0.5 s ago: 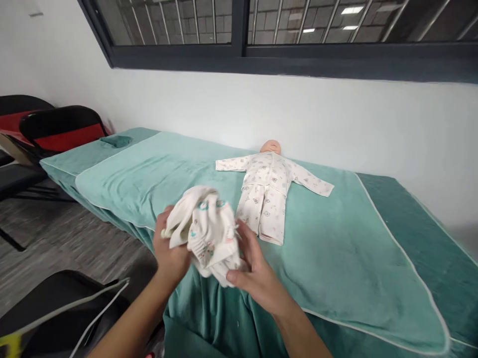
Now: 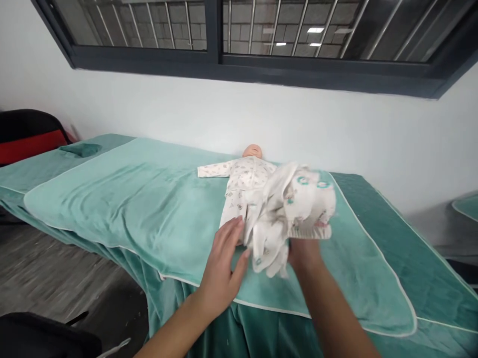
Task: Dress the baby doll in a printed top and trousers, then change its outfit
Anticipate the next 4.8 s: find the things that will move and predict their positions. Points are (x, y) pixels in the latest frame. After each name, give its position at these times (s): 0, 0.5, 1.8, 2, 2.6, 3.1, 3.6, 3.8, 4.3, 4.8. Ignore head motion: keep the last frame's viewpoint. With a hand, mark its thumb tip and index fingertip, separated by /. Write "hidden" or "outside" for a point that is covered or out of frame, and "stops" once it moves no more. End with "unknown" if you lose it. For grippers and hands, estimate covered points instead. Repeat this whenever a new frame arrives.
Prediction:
white baby outfit with teal prints: (283, 233) (335, 224) (311, 195) stops
left hand: (244, 251)/(244, 221) (209, 242)/(210, 228) (253, 158)/(256, 158) stops

